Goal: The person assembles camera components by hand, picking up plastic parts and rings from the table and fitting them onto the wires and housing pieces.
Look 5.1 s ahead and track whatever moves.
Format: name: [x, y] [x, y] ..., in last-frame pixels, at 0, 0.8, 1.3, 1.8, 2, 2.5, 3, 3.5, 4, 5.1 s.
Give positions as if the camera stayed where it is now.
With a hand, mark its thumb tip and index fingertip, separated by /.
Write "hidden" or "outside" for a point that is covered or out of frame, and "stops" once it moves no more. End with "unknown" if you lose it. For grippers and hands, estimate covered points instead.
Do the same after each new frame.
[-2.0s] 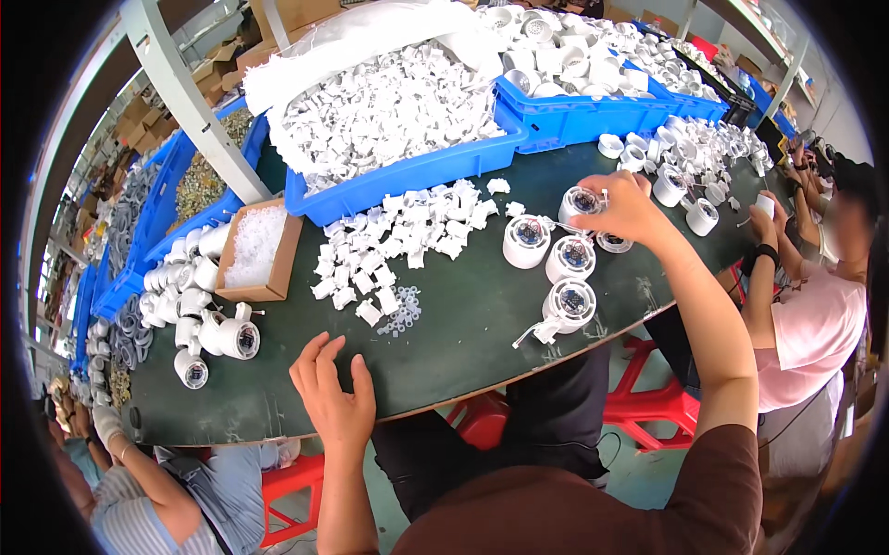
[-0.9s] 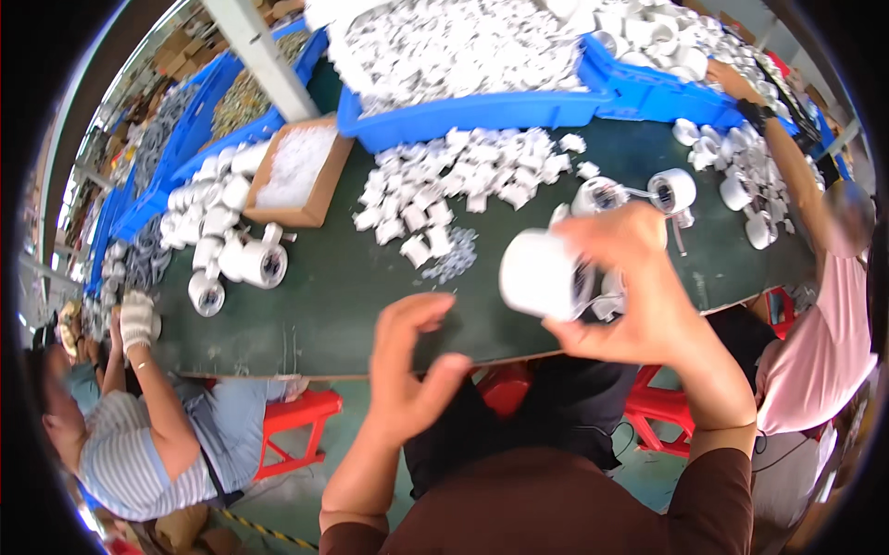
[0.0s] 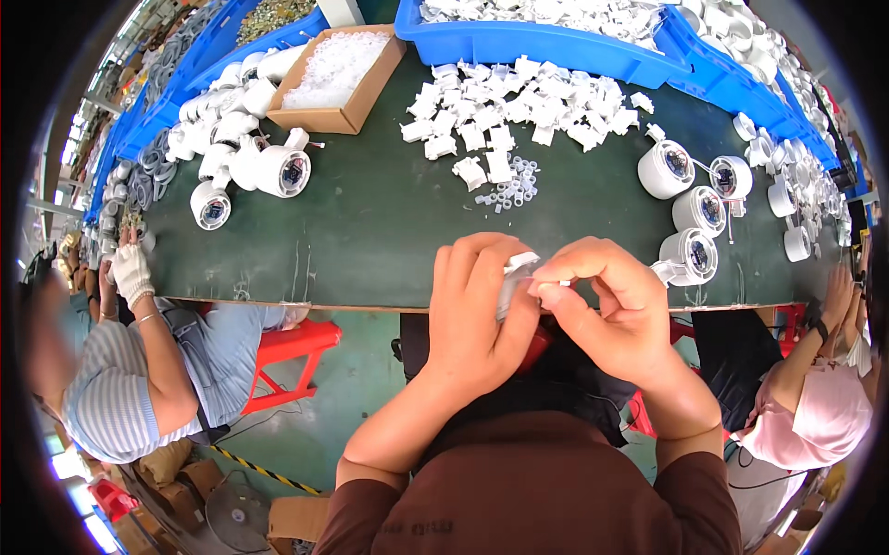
white cylindrical camera housing with wire: [515, 284] [518, 277] [502, 285] [496, 292] [493, 292] [502, 293] [522, 317] [504, 293] [520, 275] [479, 288]
small white plastic bracket cover: hidden hidden hidden hidden hidden [562, 143] [559, 247] [555, 285] [532, 269] [497, 269]
left hand: [524, 286]/[524, 250] [523, 271]/[522, 258] [510, 271]/[507, 256] [506, 278]/[504, 264] [506, 276]/[503, 263] [509, 275]/[508, 266] [525, 295]/[535, 284] [506, 274]/[506, 257] [514, 281]/[517, 239] [496, 283]/[491, 256]
right hand: [545, 296]/[537, 281] [537, 274]/[542, 256] [655, 143]/[641, 123] [607, 133]/[601, 99] [595, 121]/[591, 85] [572, 153]/[557, 126] [572, 259]/[552, 217] [555, 302]/[546, 251] [528, 298]/[529, 245] [514, 215]/[509, 205]

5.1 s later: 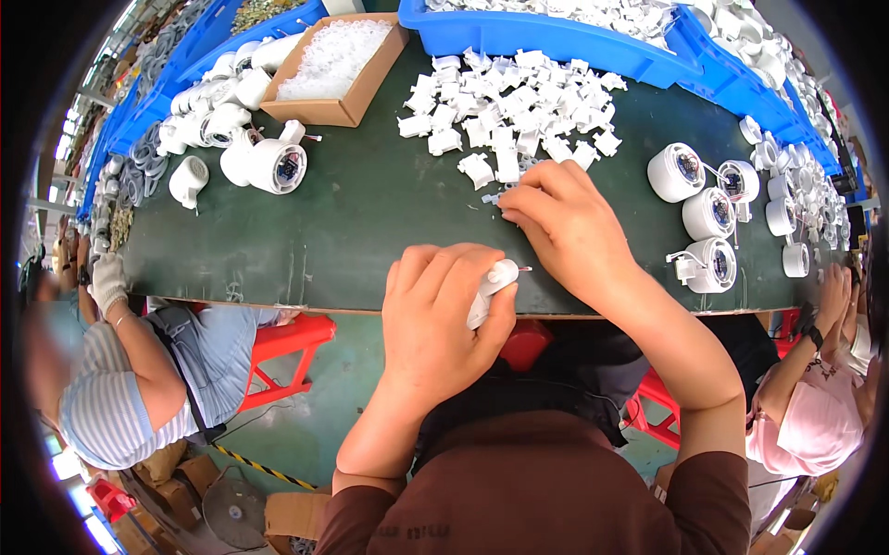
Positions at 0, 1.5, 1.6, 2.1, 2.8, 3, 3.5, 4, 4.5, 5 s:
white cylindrical camera housing with wire: [486, 294] [518, 297] [519, 295] [274, 198] stops
white cylindrical camera housing with wire: [676, 172] [676, 172] [676, 172] [674, 168] [521, 286] [522, 285] [521, 294] [504, 300] [512, 316] [516, 309]
small white plastic bracket cover: [503, 273] [534, 276] [540, 277] hidden hidden hidden hidden hidden hidden hidden
small white plastic bracket cover: [583, 154] [583, 154] [583, 154] [583, 154] [583, 154] [583, 154] [583, 154] [583, 157] [583, 213] [541, 270]
small translucent plastic ring: [503, 208] [542, 270] [546, 272] hidden hidden hidden hidden hidden hidden hidden
left hand: [502, 287]/[498, 260] [529, 289]/[533, 269] [525, 293]/[531, 274] [340, 226]/[294, 180] [543, 309]/[518, 230] [529, 304]/[529, 244] [514, 282]/[522, 265] [511, 278]/[508, 269] [512, 285]/[519, 279] [514, 281]/[526, 272]
right hand: [520, 215]/[515, 205] [554, 270]/[541, 262] [554, 270]/[541, 266] [668, 197]/[691, 149] [570, 296]/[569, 247] [563, 292]/[561, 239] [544, 282]/[541, 270] [595, 174]/[595, 152] [578, 231]/[573, 209] [554, 289]/[535, 249]

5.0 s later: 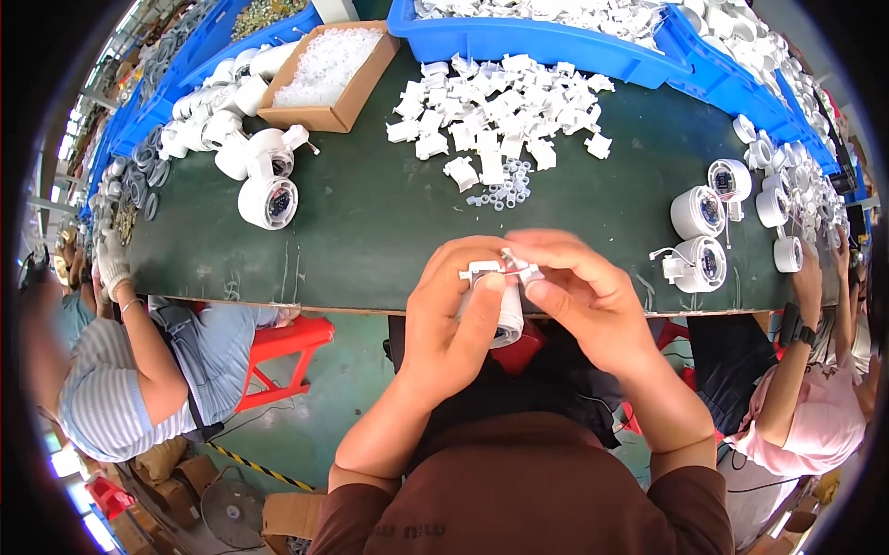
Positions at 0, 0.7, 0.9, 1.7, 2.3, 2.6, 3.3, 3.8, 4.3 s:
white cylindrical camera housing with wire: [497, 308] [479, 286] [479, 287] [477, 299] [473, 299] [475, 295] [487, 295] [483, 298] [291, 194]
small white plastic bracket cover: [522, 269] [505, 271] [500, 273] [487, 278] [491, 278] [495, 274] [491, 280] [497, 275] hidden
small translucent plastic ring: hidden hidden hidden hidden [520, 202] [543, 244] [496, 264] [505, 269] hidden
left hand: [496, 280]/[509, 272] [482, 270]/[488, 243] [480, 279]/[492, 244] [495, 293]/[488, 257] [488, 292]/[495, 259] [493, 288]/[491, 256] [501, 284]/[495, 262] [489, 285]/[486, 268] [326, 210]/[272, 171]
right hand: [537, 288]/[517, 248] [505, 299]/[498, 246] [499, 299]/[502, 251] [516, 281]/[509, 270] [536, 197]/[535, 192] [550, 238]/[546, 223] [505, 271]/[499, 261] [508, 271]/[497, 262] [679, 206]/[709, 178]

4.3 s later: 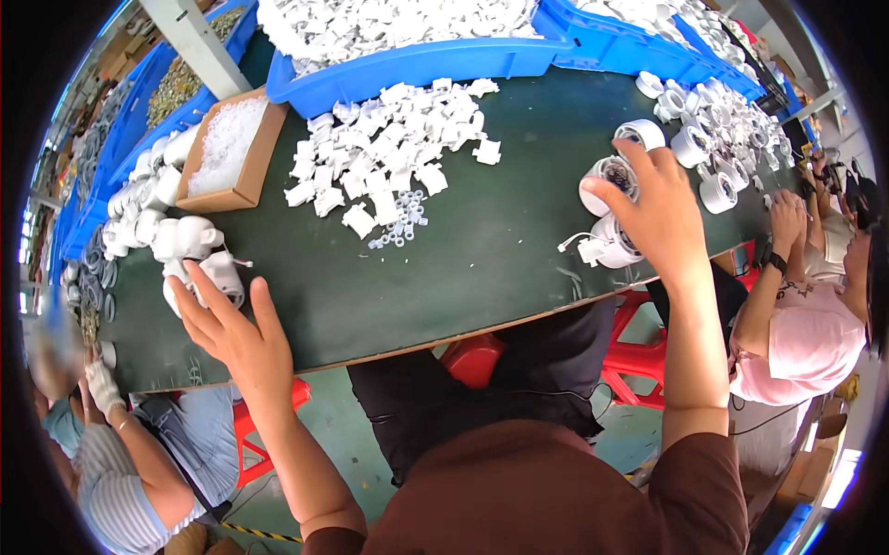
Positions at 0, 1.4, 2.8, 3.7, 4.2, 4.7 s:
white cylindrical camera housing with wire: [217, 280] [204, 263] stops
white cylindrical camera housing with wire: [608, 186] [405, 324] [414, 341] [391, 319] [391, 339] [386, 335]
small white plastic bracket cover: [432, 179] [432, 179] [431, 280] [406, 304] [388, 316] [395, 313]
left hand: [253, 284]/[198, 260] [404, 310]/[407, 290] [416, 314]/[423, 307] [395, 318]/[393, 283] [408, 321]/[390, 292] [401, 322]/[390, 296]
right hand: [588, 187]/[614, 149] [441, 305]/[432, 295] [449, 292]/[425, 250] [427, 327]/[402, 281] [422, 323]/[403, 291] [437, 246]/[433, 243]

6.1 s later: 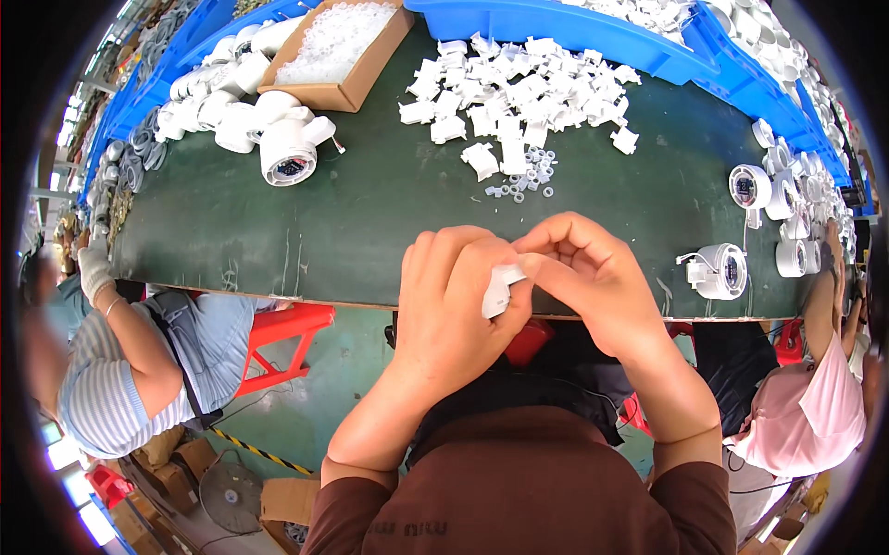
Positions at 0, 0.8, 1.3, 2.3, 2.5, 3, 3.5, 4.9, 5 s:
white cylindrical camera housing with wire: [288, 153] [215, 137] [176, 174] hidden hidden hidden hidden hidden hidden
white cylindrical camera housing with wire: [497, 293] [336, 139] [258, 111] hidden hidden hidden hidden hidden hidden
white cylindrical camera housing with wire: [720, 271] [720, 271] [720, 271] [551, 273] [549, 289] [535, 297] [528, 297] [525, 278] [526, 279]
left hand: [509, 282]/[509, 263] [364, 143]/[343, 109] [269, 103]/[236, 96] [579, 293]/[566, 228] [570, 298]/[573, 252] [549, 288]/[555, 274] [541, 277]/[548, 274] [533, 278]/[538, 232] [537, 283]/[537, 234]
right hand: [530, 264]/[519, 253] [556, 271]/[545, 270] [571, 284]/[564, 278] [570, 320]/[594, 249] [588, 303]/[595, 251] [570, 288]/[574, 277] [640, 160]/[637, 140] [553, 301]/[560, 256] [543, 311]/[555, 258]

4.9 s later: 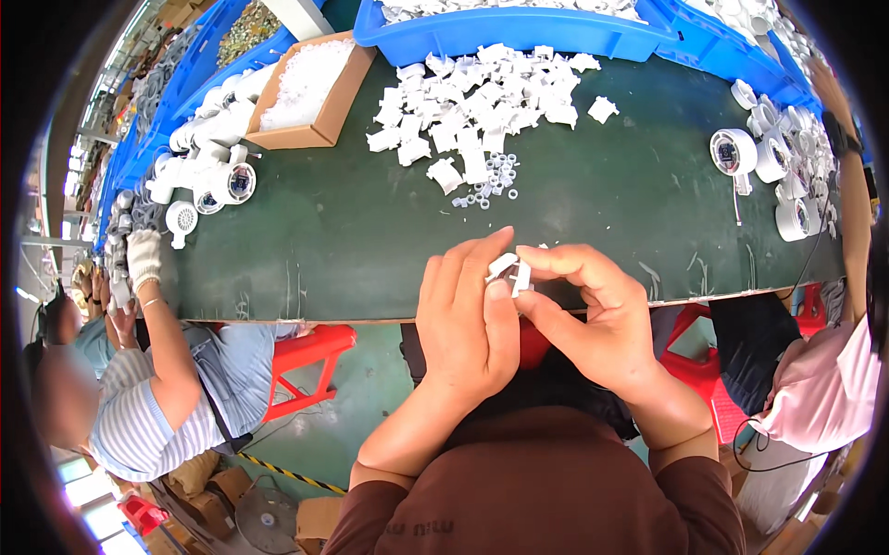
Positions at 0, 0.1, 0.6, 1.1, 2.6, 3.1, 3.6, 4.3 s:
white cylindrical camera housing with wire: [501, 282] [499, 283] [488, 301] [465, 303] [485, 292] [484, 295] [372, 252] [239, 216]
small white plastic bracket cover: [522, 277] [519, 277] [508, 280] [479, 274] [500, 274] [503, 271] [383, 236] hidden
left hand: [500, 281]/[501, 237] [502, 286]/[501, 238] [515, 295]/[505, 251] [494, 287]/[488, 258] [504, 280]/[496, 256] [502, 279]/[494, 257] [387, 255]/[348, 224] [367, 244]/[327, 204]
right hand: [524, 301]/[522, 256] [518, 311]/[517, 259] [514, 308]/[515, 259] [506, 296]/[509, 264] [522, 270]/[511, 259] [519, 258]/[508, 249] [553, 246]/[549, 227] [752, 128]/[760, 118]

